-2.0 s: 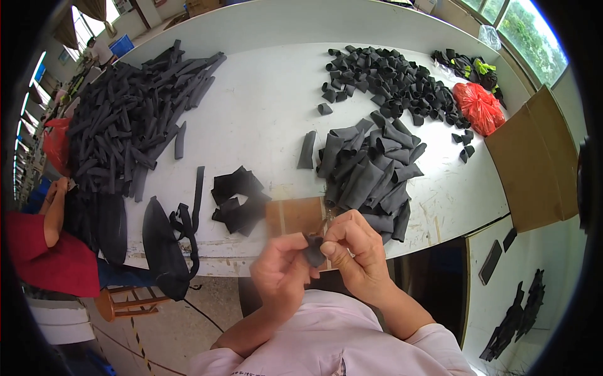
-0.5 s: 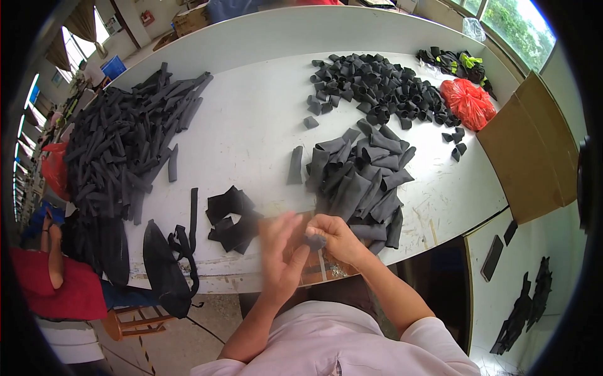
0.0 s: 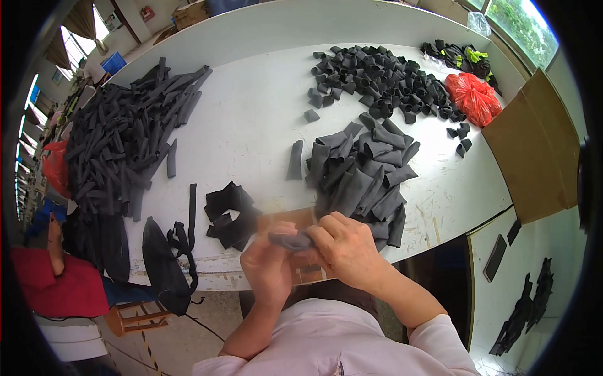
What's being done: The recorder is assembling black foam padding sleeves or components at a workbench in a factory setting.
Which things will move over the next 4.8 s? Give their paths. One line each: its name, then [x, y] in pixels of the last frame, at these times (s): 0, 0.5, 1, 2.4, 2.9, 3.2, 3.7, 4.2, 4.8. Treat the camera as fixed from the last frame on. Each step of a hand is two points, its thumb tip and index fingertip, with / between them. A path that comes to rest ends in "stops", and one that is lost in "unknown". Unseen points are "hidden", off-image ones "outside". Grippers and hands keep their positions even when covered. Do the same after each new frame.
black foam sleeve: [292, 241] [317, 244] [292, 240] [311, 187] stops
flat black foam sleeve: hidden hidden hidden [253, 229] [264, 233] [263, 234] [268, 236] [261, 224] [268, 223]
left hand: [279, 243]/[285, 239] [329, 252]/[324, 248] [263, 238]/[275, 235] [234, 224]/[235, 229] [258, 245]/[259, 246] [263, 246]/[253, 242] [263, 239]/[263, 240] [258, 244]/[255, 236] [282, 247]/[275, 243]
right hand: [308, 256]/[317, 240] [314, 253]/[315, 246] [310, 251]/[319, 243] [275, 275]/[280, 270] [273, 250]/[282, 250] [277, 251]/[284, 249] [276, 254]/[282, 249] [277, 247]/[280, 246] [303, 269]/[301, 268]

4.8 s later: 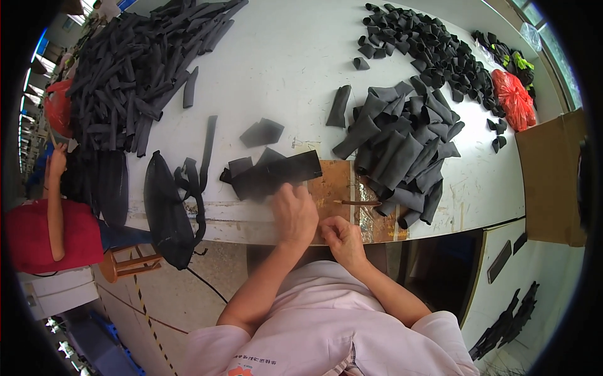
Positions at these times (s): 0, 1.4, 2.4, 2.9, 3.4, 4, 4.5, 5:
black foam sleeve: hidden [333, 265] [317, 211] [326, 225] [351, 251] [372, 364] [349, 192] [377, 221]
left hand: [309, 198]/[302, 193] [320, 252]/[324, 243] [302, 240]/[298, 224] [308, 241]/[302, 222] [331, 243]/[326, 239] [323, 312]/[333, 293] [323, 173]/[338, 160] [357, 209]/[358, 187]
right hand: [328, 228]/[326, 226] [341, 252]/[345, 249] [319, 232]/[319, 230] [324, 232]/[324, 240] [351, 246]/[353, 247] [365, 292]/[362, 285] [358, 179]/[355, 198] [368, 185]/[363, 202]

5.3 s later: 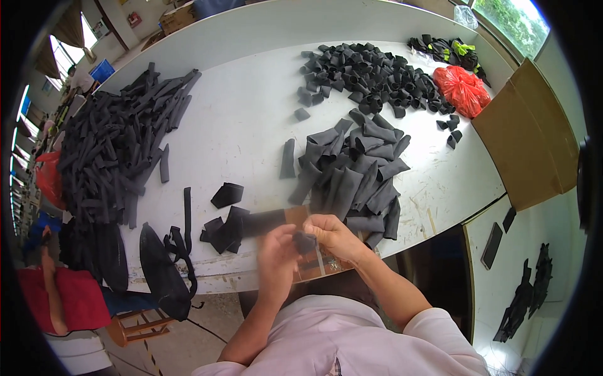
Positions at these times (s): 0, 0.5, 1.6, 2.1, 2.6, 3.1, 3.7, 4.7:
black foam sleeve: [304, 243] [296, 239] [292, 238] [267, 186] stops
black foam sleeve: [227, 195] [227, 195] [227, 195] [230, 195] [261, 252] [268, 269] [297, 261] [294, 247]
left hand: [295, 242]/[288, 227] [289, 242]/[290, 237] [265, 230]/[274, 230] [226, 191]/[219, 189] [242, 251]/[245, 240] [261, 261]/[267, 257] [289, 253]/[296, 250] [296, 266]/[294, 264]
right hand: [304, 227]/[307, 240] [303, 247]/[312, 240] [304, 249]/[318, 246] [331, 224]/[327, 244] [274, 276]/[273, 256] [296, 290]/[284, 259] [291, 285]/[293, 264] [303, 270]/[305, 259]

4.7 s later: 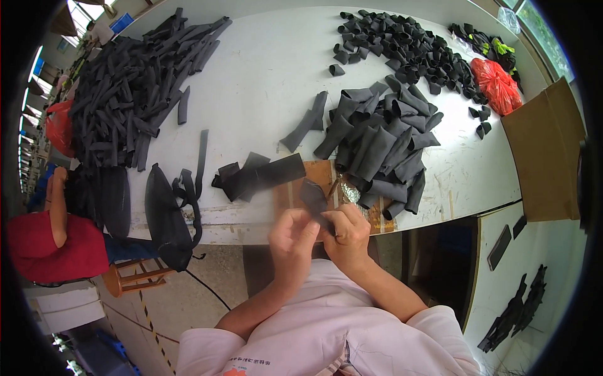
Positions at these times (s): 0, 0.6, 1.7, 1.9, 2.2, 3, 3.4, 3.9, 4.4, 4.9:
black foam sleeve: [316, 203] [316, 205] [321, 212] [319, 212] [316, 210] [333, 219] [331, 213] [323, 217] [311, 226] [315, 228]
left hand: [317, 222]/[315, 220] [312, 218]/[313, 219] [300, 216]/[308, 219] [301, 219]/[307, 221] [298, 213]/[305, 210] [308, 225]/[303, 216] [311, 230]/[313, 228] [321, 228]/[319, 227] [312, 229]/[306, 219] [307, 232]/[307, 216]
right hand: [321, 229]/[326, 217] [322, 229]/[325, 219] [328, 232]/[326, 223] [329, 234]/[324, 223] [325, 232]/[323, 222] [331, 233]/[338, 226] [335, 237]/[334, 224] [319, 239]/[325, 222] [325, 224]/[325, 221] [328, 223]/[327, 232]

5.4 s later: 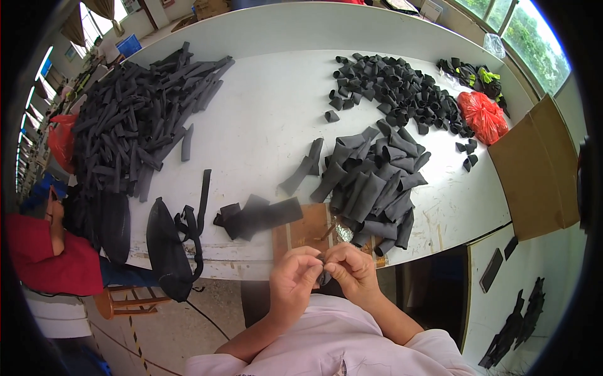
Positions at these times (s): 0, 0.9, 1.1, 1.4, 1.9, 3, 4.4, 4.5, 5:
black foam sleeve: [322, 270] [319, 263] [322, 236] [318, 230] [313, 223] [305, 241] [331, 239] [332, 240] [318, 236]
left hand: [321, 266]/[321, 262] [305, 241]/[334, 216] [312, 221]/[328, 207] [310, 217]/[320, 210] [308, 207]/[317, 198] [305, 223]/[311, 209] [342, 239]/[342, 229] [337, 237]/[340, 228] [296, 223]/[304, 226]
right hand: [325, 267]/[329, 265] [332, 238]/[333, 242] [335, 219]/[329, 232] [328, 218]/[328, 232] [324, 210]/[324, 226] [324, 216]/[327, 232] [326, 247]/[327, 236] [327, 247]/[329, 236] [321, 246]/[333, 243]

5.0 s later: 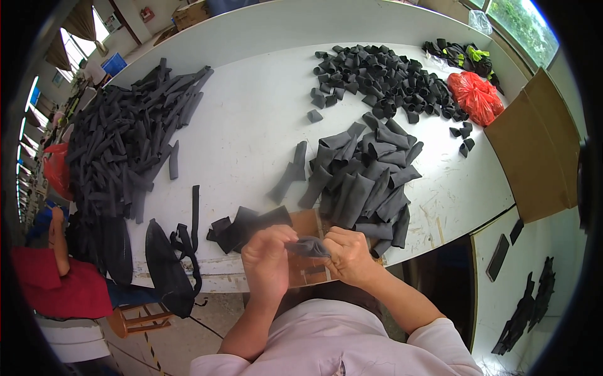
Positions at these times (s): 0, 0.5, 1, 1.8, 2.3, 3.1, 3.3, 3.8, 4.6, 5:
black foam sleeve: [315, 187] [315, 187] [309, 149] [332, 286] [336, 286] [335, 284] [328, 285] [330, 266] [325, 266] [330, 257]
black foam sleeve: [307, 247] [339, 210] [332, 210] [314, 221] stops
left hand: [277, 241]/[287, 242] [308, 164]/[300, 153] [293, 150]/[288, 148] [317, 300]/[318, 274] [323, 293]/[326, 286] [326, 275]/[326, 271] [328, 274]/[328, 270] [309, 267]/[309, 266] [320, 265]/[319, 265] [311, 260]/[312, 258]
right hand: [313, 256]/[324, 252] [322, 242]/[331, 253] [325, 233]/[345, 240] [348, 276]/[343, 272] [349, 275]/[345, 272] [329, 279]/[338, 269] [321, 279]/[329, 275] [347, 251]/[340, 250] [322, 259]/[326, 257] [343, 246]/[335, 248]

